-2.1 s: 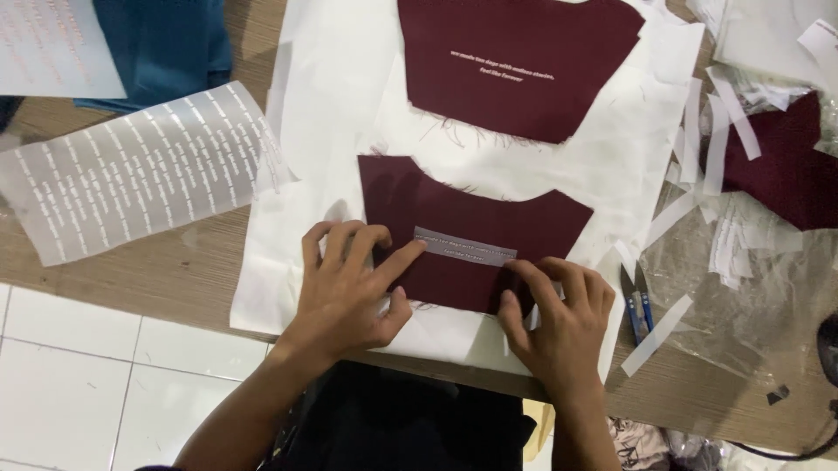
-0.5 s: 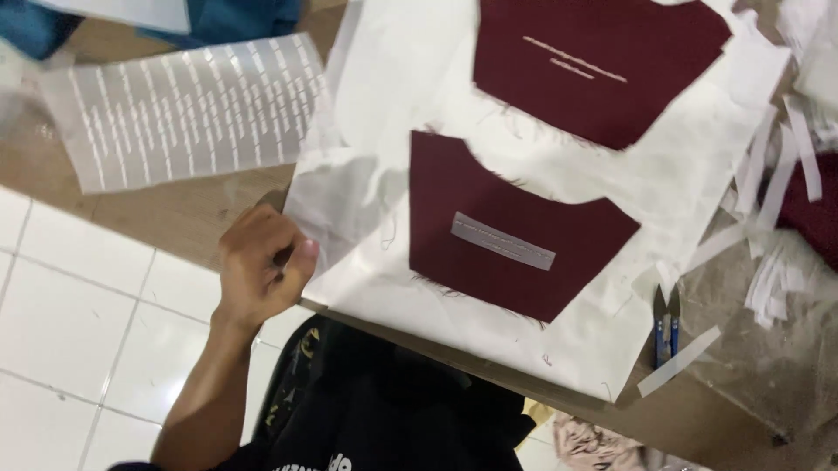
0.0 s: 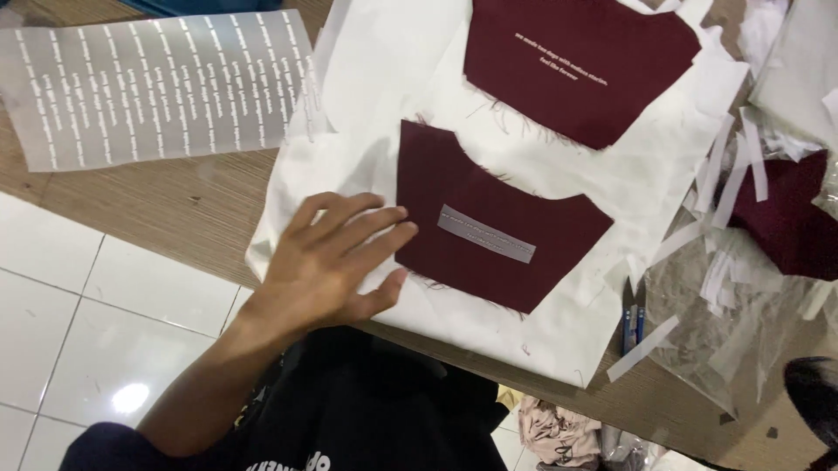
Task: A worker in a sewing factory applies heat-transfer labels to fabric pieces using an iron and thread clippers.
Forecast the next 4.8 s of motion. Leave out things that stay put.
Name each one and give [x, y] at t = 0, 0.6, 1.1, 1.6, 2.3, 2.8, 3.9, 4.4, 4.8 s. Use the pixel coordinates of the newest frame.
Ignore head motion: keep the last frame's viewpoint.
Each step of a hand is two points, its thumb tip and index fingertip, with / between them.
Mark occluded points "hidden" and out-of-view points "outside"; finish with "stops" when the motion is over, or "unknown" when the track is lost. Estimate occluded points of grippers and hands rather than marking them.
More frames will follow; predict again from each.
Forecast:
black and silver electric iron: hidden [697, 309] [485, 226] [483, 223] [485, 225] [486, 225] [482, 237] [820, 331] outside
left hand: [403, 266]/[412, 233] [354, 243]/[340, 235] [308, 255]/[300, 255] [295, 251]/[283, 252] [294, 247]/[281, 254] [297, 250]/[282, 255] [321, 258]/[295, 267] [319, 265]/[300, 282] [318, 258]/[303, 266]

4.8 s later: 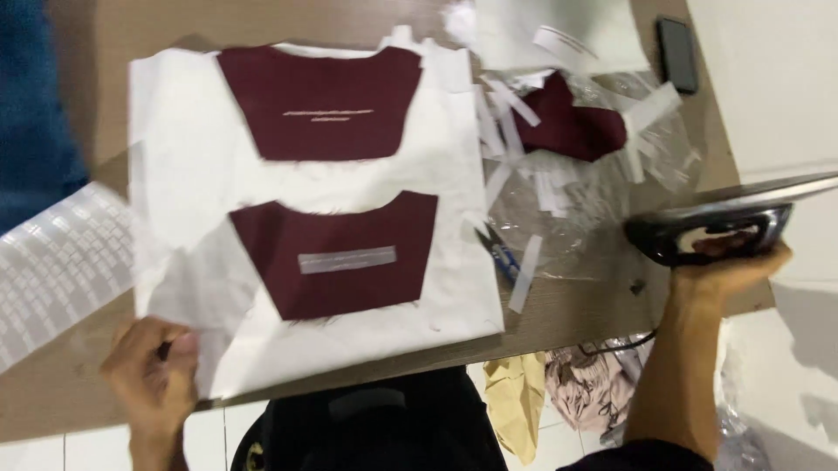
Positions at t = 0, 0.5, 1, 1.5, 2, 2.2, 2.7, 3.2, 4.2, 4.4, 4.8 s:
black and silver electric iron: [723, 225] [726, 234] [647, 237] stops
left hand: [189, 335]/[192, 352] [175, 321]/[179, 348] [279, 307]/[275, 280] [257, 306]/[245, 286] [267, 312]/[252, 267] [359, 329]/[340, 249] [395, 317]/[373, 240] [348, 319]/[305, 242] [394, 326]/[361, 246] [407, 329]/[374, 238] [400, 330]/[383, 246]
right hand: [774, 237]/[744, 253] [774, 264]/[740, 242] [358, 329]/[366, 244] [295, 320]/[290, 248] [335, 290]/[344, 219] [372, 279]/[386, 222] [402, 271]/[420, 224] [381, 296]/[389, 241] [388, 297]/[392, 243] [397, 288]/[407, 235] [405, 280]/[415, 232]

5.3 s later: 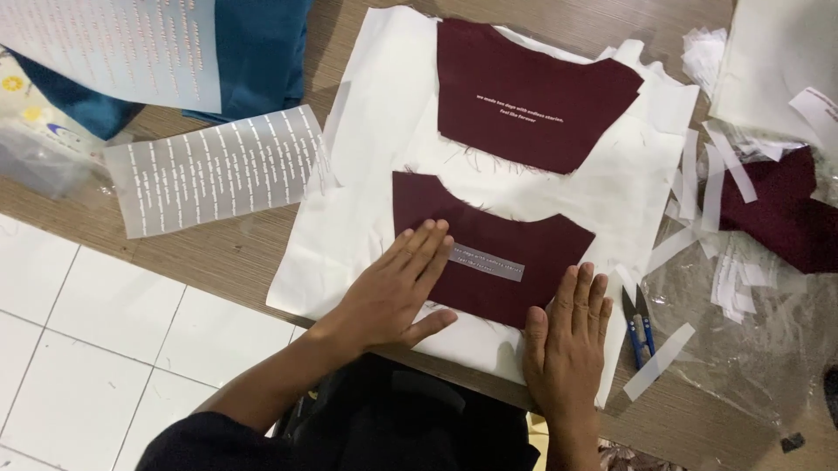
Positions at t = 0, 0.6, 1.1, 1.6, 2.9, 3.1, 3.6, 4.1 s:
left hand: [459, 316]/[452, 238] [521, 351]/[528, 264] [493, 331]/[509, 254] [480, 326]/[480, 237] [462, 308]/[454, 221] [481, 311]/[486, 227] [421, 272]/[420, 211] [421, 286]/[410, 205]
right hand: [536, 313]/[575, 269] [534, 313]/[568, 270] [530, 316]/[567, 273] [514, 318]/[546, 271] [512, 318]/[543, 271] [503, 307]/[534, 254] [440, 305]/[469, 241] [406, 292]/[428, 227]

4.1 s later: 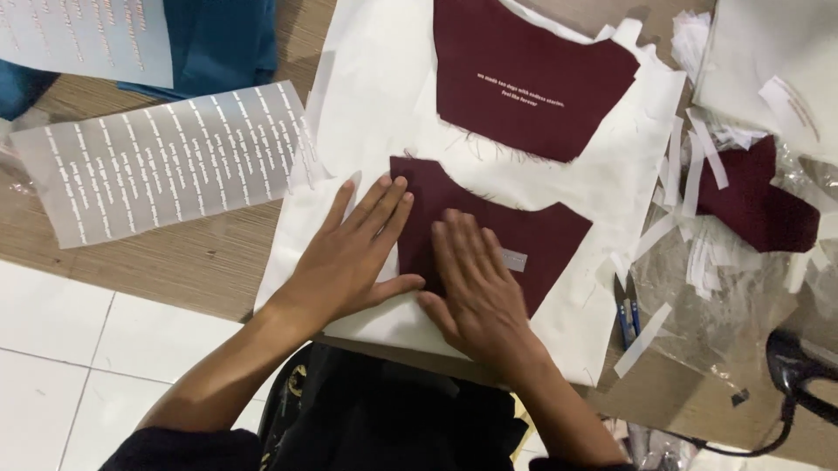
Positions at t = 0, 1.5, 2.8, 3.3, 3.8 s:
black and silver electric iron: [804, 372] [804, 372] [827, 368] outside [440, 246]
translucent label transfer film strip: [490, 255] [540, 247] hidden hidden hidden
left hand: [429, 288]/[411, 199] [421, 271]/[419, 210] [408, 272]/[405, 199] [402, 283]/[388, 189] [382, 294]/[372, 185]
right hand: [413, 295]/[435, 225] [577, 238]/[568, 241] outside/[837, 329] outside [475, 242]/[518, 236]

